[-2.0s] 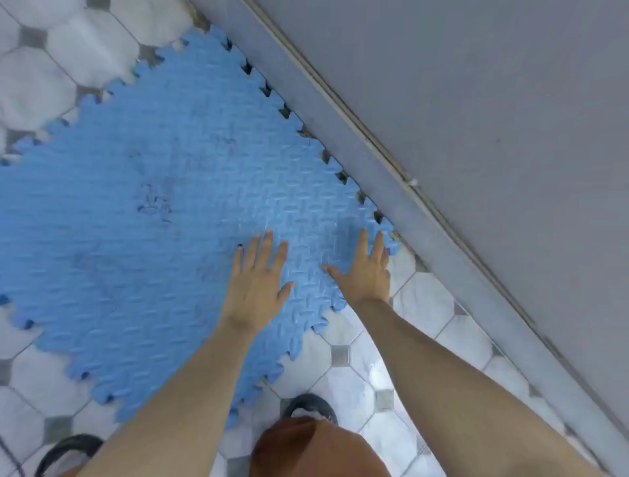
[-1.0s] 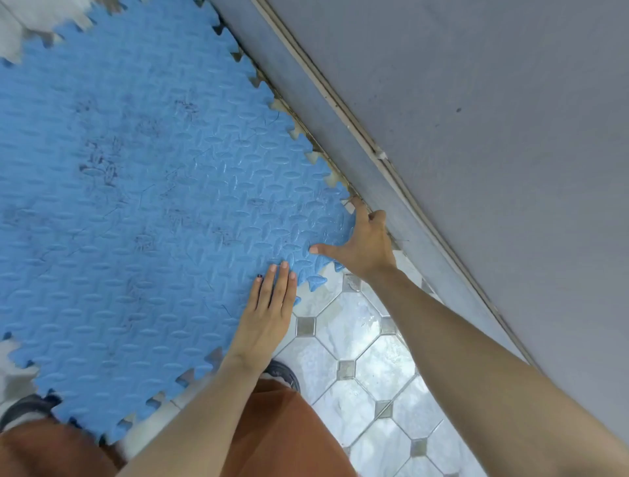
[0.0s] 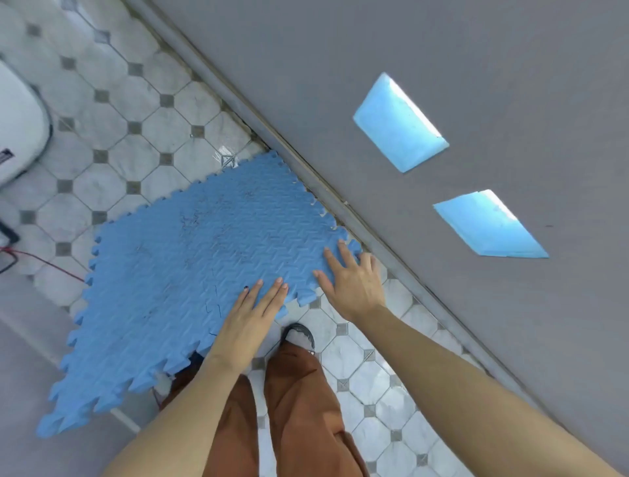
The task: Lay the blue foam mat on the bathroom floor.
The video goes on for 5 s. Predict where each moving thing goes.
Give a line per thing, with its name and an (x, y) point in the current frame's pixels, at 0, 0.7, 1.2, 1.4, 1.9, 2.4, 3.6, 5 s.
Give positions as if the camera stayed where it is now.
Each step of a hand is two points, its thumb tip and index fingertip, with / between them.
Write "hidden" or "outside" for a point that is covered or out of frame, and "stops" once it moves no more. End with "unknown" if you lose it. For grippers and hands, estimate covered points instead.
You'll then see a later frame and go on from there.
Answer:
blue foam puzzle mat: (201, 261) (303, 321) outside outside outside outside outside outside
left hand: (246, 325)/(279, 282) (270, 429)/(345, 402) outside outside outside outside (400, 412)/(401, 436) unknown
right hand: (316, 271)/(328, 249) outside/(431, 404) outside outside outside outside outside unknown

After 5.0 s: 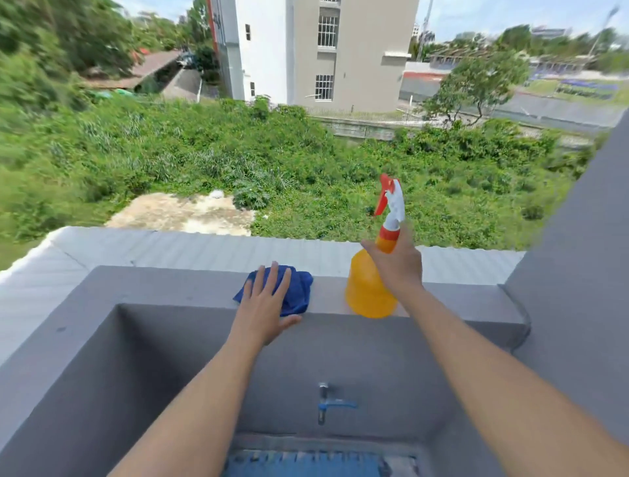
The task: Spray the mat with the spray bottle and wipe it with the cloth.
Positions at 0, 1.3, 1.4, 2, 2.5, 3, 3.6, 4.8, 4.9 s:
dark blue cloth: (280, 290) outside outside outside outside outside outside outside outside
orange spray bottle: (375, 270) outside outside outside outside outside outside outside outside
left hand: (300, 319)/(287, 271) outside outside outside outside outside outside outside outside
right hand: (364, 237)/(397, 221) outside outside outside outside outside outside outside outside

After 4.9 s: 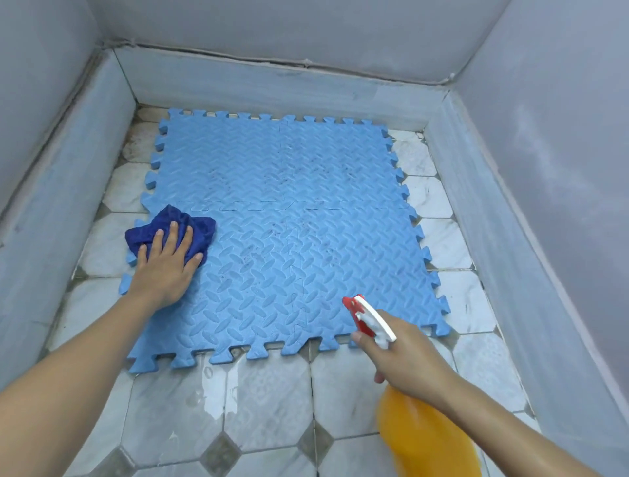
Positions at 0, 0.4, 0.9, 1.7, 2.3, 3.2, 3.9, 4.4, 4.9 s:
dark blue cloth: (171, 235) (159, 237) (220, 254) (243, 240) (246, 246) (246, 246) (248, 238) (231, 197) (220, 167)
orange spray bottle: (418, 423) (481, 441) (416, 340) (409, 314) (506, 345) (488, 361) stops
left hand: (195, 252)/(184, 225) (189, 253)/(177, 227) (241, 276)/(240, 244) (289, 252)/(273, 218) (470, 275)/(461, 227) (431, 258)/(417, 203) (262, 259)/(251, 227) (258, 216)/(237, 192) (246, 164)/(239, 146)
right hand: (349, 332)/(355, 329) (435, 335)/(433, 328) (388, 248)/(396, 258) (391, 221)/(398, 234) (573, 299)/(589, 301) (607, 265)/outside (290, 204)/(302, 181) (296, 205)/(305, 186) (296, 204)/(306, 185)

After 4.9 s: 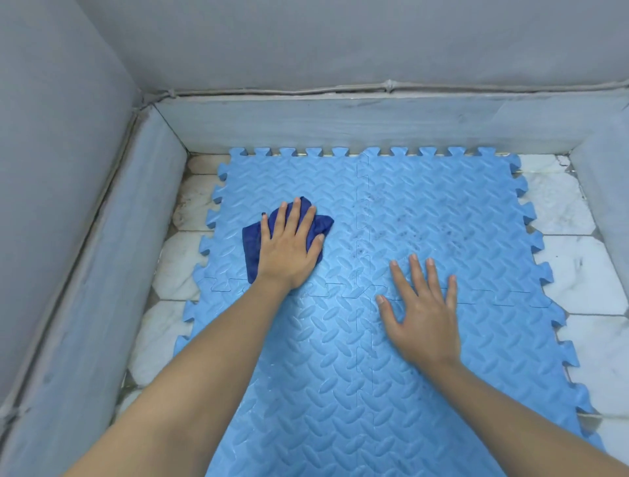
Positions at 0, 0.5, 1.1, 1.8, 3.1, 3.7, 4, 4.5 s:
dark blue cloth: (286, 234) (259, 194) (236, 225) (375, 214) (400, 318) (314, 336) (192, 356) (254, 345)
left hand: (317, 235)/(309, 207) (284, 191)/(274, 168) (262, 213)/(250, 193) (412, 229)/(414, 199) (427, 370)/(450, 336) (336, 376)/(354, 333) (208, 372)/(205, 327) (278, 361)/(284, 320)
right hand: (382, 296)/(395, 263) (381, 296)/(391, 265) (383, 296)/(389, 267) (516, 289)/(517, 260) (522, 288)/(518, 262) (515, 287)/(518, 260) (446, 322)/(460, 294) (462, 362)/(464, 326)

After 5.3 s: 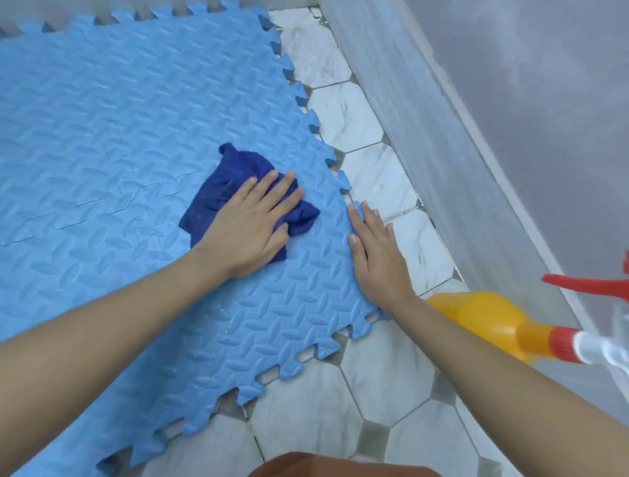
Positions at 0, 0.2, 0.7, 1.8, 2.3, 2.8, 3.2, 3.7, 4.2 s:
dark blue cloth: (246, 204) (271, 312) (221, 248) (77, 161) (63, 234) (69, 241) outside (45, 100) outside
left hand: (284, 224)/(294, 191) (293, 365)/(326, 322) (260, 295)/(276, 252) (124, 170)/(115, 132) (109, 263)/(107, 208) (125, 278)/(121, 223) outside (90, 95)/(74, 66) (31, 264)/(12, 226)
right hand: (355, 235)/(352, 205) (363, 232)/(354, 202) (386, 261)/(385, 236) (258, 182)/(257, 148) (199, 163)/(201, 135) (198, 160)/(200, 131) (232, 120)/(239, 95) (230, 122)/(242, 94) (226, 126)/(241, 98)

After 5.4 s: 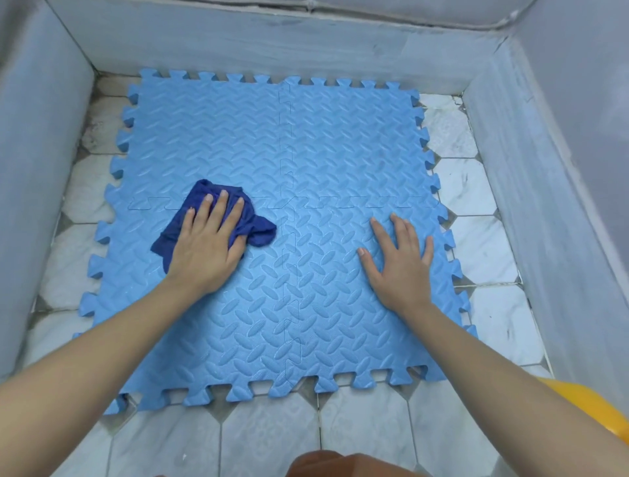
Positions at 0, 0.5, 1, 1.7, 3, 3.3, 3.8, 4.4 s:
dark blue cloth: (211, 224) (202, 206) (214, 189) (205, 187) hidden hidden hidden (356, 19)
left hand: (242, 236)/(236, 202) (238, 202)/(219, 177) (247, 198)/(239, 169) (253, 215)/(239, 176) outside outside (239, 99)/(216, 58) (371, 139)/(347, 107)
right hand: (363, 249)/(376, 222) (362, 236)/(371, 217) (336, 216)/(347, 189) (334, 214)/(346, 183) unknown

